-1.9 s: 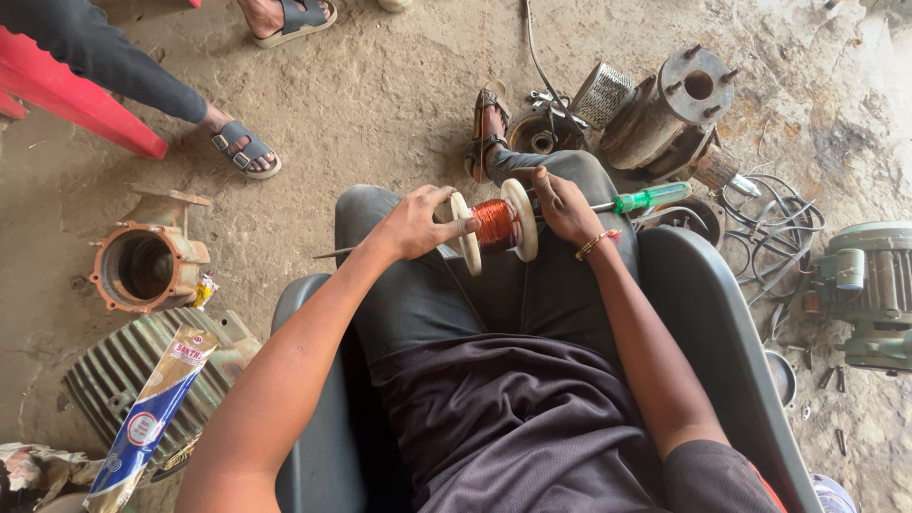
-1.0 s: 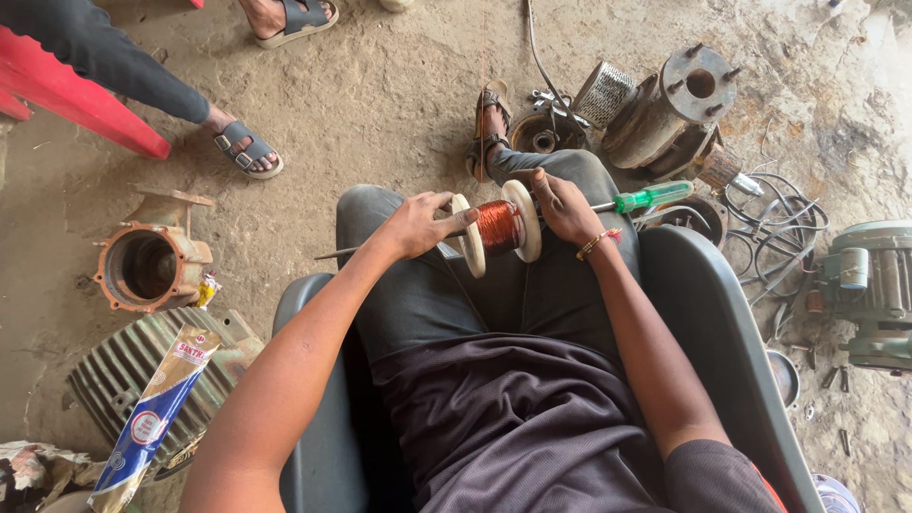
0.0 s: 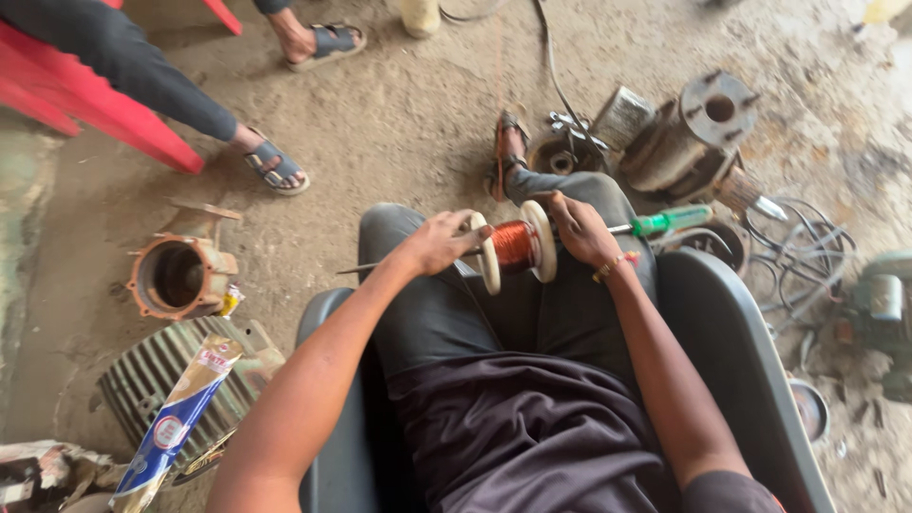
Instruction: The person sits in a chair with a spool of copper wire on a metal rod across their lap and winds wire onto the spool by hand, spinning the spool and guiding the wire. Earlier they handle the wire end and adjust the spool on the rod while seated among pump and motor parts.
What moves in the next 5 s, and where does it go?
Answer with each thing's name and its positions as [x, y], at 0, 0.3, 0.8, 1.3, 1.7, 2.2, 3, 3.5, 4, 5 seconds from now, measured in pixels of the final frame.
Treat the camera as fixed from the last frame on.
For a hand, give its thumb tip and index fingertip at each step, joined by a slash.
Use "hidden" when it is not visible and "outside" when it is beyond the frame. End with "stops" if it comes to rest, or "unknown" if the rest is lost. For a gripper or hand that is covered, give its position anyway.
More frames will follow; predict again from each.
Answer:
left hand: [488, 232]/[474, 217] [490, 227]/[473, 206] [488, 225]/[481, 208] [492, 224]/[483, 210] [492, 227]/[483, 210] [491, 226]/[482, 209] [500, 262]/[478, 232] [503, 257]/[477, 245] [501, 263]/[471, 255] [502, 260]/[469, 254]
right hand: [551, 193]/[535, 198] [558, 190]/[541, 197] [559, 191]/[541, 196] [558, 192]/[541, 197] [556, 192]/[541, 198] [555, 193]/[540, 198] [556, 192]/[542, 197] [551, 197]/[541, 199] [552, 203]/[547, 198] [555, 207]/[561, 220]

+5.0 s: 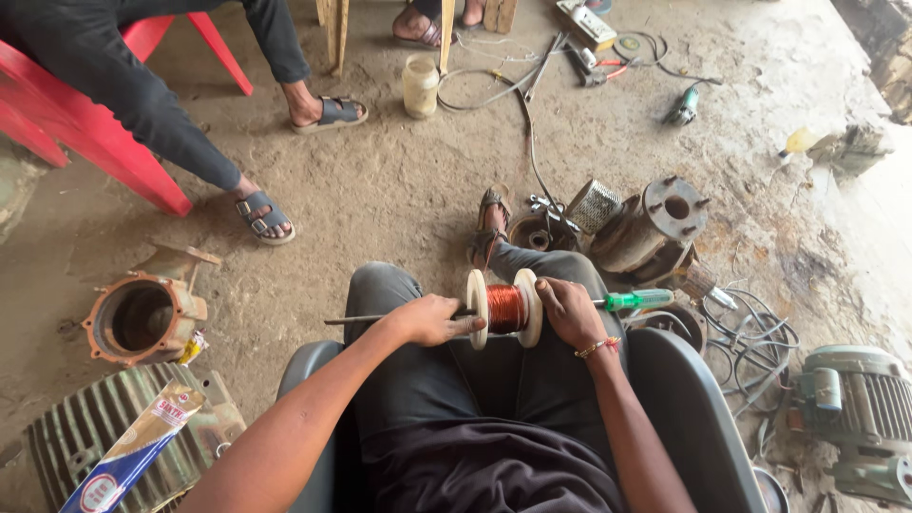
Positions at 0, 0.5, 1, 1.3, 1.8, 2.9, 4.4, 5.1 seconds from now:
left hand: [484, 325]/[450, 317] [482, 326]/[448, 314] [484, 324]/[451, 314] [486, 324]/[453, 313] [485, 325]/[454, 311] [442, 363]/[444, 323] [441, 353]/[438, 320] [435, 330]/[440, 326]
right hand: [536, 279]/[540, 292] [541, 276]/[538, 285] [541, 276]/[539, 282] [544, 273]/[538, 277] [548, 270]/[550, 271] [546, 279]/[546, 294] [539, 282]/[538, 287] [544, 293]/[551, 292]

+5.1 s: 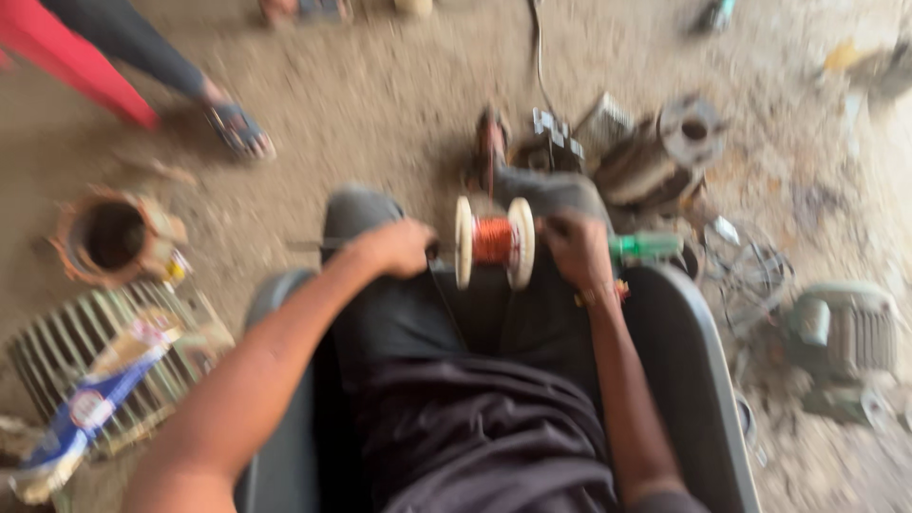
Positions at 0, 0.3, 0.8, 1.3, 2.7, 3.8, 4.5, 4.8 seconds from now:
left hand: [423, 257]/[429, 254] [420, 257]/[430, 256] [417, 254]/[428, 254] [422, 255]/[432, 250] [430, 263]/[429, 254] [431, 259]/[433, 246] [435, 255]/[432, 250] [426, 233]/[425, 222]
right hand: [539, 221]/[547, 221] [540, 232]/[546, 221] [537, 235]/[541, 227] [536, 235]/[541, 227] [537, 231]/[541, 226] [534, 231]/[540, 225] [544, 251]/[544, 232] [541, 234]/[543, 225]

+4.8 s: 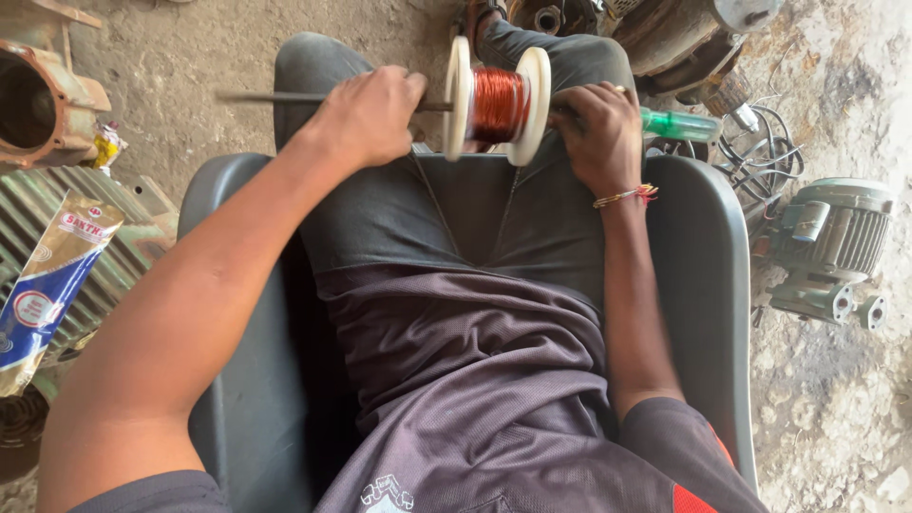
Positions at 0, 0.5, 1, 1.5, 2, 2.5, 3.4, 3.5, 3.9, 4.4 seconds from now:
white spool of copper wire: [496, 104] [500, 89] [508, 53] [490, 52] [453, 103] [449, 92] [495, 111] [495, 100] [483, 67] [474, 52]
long green-handled screwdriver: [553, 111] [562, 97] [577, 51] [560, 50] [515, 97] [513, 101] [557, 115] [558, 107] [549, 73] [552, 61]
left hand: [410, 109]/[409, 95] [386, 99]/[401, 90] [398, 73]/[407, 41] [396, 46]/[403, 43] [380, 99]/[395, 73] [380, 95]/[376, 69] [414, 109]/[406, 104] [415, 103]/[404, 113] [413, 71]/[395, 67] [376, 51]/[365, 45]
right hand: [551, 116]/[556, 103] [560, 105]/[561, 90] [576, 59]/[577, 46] [570, 65]/[580, 57] [535, 109]/[551, 98] [514, 113]/[524, 100] [555, 118]/[548, 69] [559, 127]/[558, 72] [567, 73]/[594, 71] [568, 62]/[598, 65]

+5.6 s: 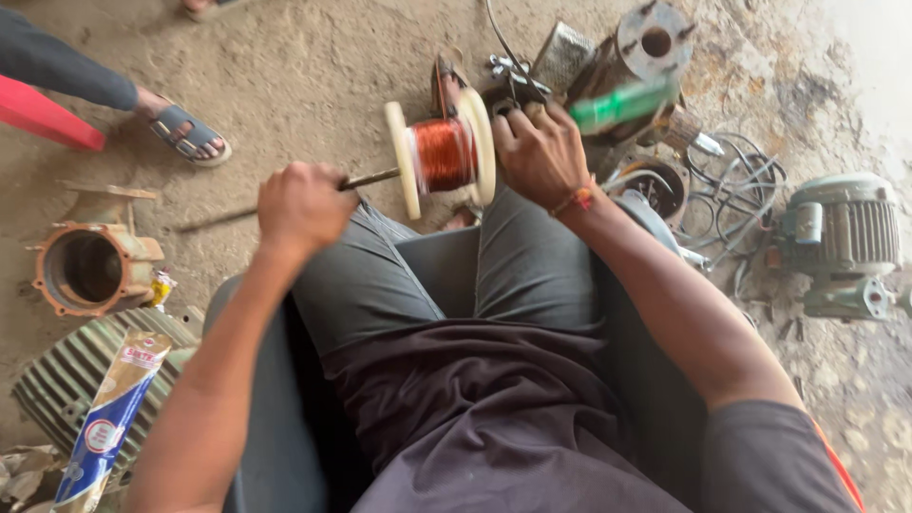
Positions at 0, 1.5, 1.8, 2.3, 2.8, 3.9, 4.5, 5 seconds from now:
white spool of copper wire: [440, 154] [440, 156] [435, 150] [419, 149] [420, 141] [416, 145] [424, 157] [431, 154]
long green-handled screwdriver: [496, 140] [495, 143] [491, 142] [478, 133] [476, 124] [476, 144] [480, 153] [487, 156]
left hand: [352, 192]/[344, 187] [360, 193]/[337, 185] [321, 171]/[314, 171] [316, 189]/[301, 183] [312, 188]/[296, 194] [299, 147]/[286, 156] [315, 170]/[313, 162] [317, 153]/[311, 159]
right hand: [493, 141]/[509, 141] [516, 130]/[531, 131] [513, 148]/[542, 131] [531, 116]/[533, 92] [528, 110]/[536, 88] [522, 151]/[536, 137] [527, 164]/[545, 150] [526, 169]/[542, 155]

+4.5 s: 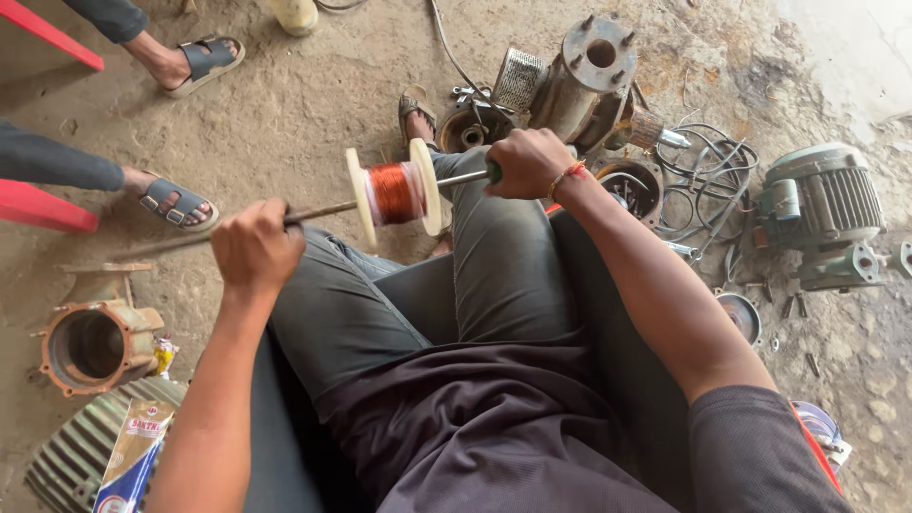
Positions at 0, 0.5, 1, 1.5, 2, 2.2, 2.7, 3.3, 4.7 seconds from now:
white spool of copper wire: [393, 194] [399, 191] [399, 198] [409, 194] [410, 195] [412, 194] [414, 200] [408, 197] [425, 194]
long green-handled screwdriver: [446, 182] [452, 185] [450, 184] [459, 181] [460, 181] [462, 180] [463, 184] [455, 181] [474, 175]
left hand: [291, 222]/[289, 215] [291, 206]/[286, 213] [329, 231]/[311, 231] [333, 230]/[313, 233] [335, 231]/[316, 238] [334, 229]/[316, 237] [338, 236]/[314, 239] [336, 233]/[319, 230] [340, 244]/[321, 231]
right hand: [492, 186]/[508, 170] [492, 191]/[505, 175] [481, 188]/[512, 173] [487, 189]/[513, 174] [489, 189]/[515, 175] [489, 191]/[515, 175] [493, 195]/[518, 178] [500, 173]/[489, 144] [501, 171]/[487, 144]

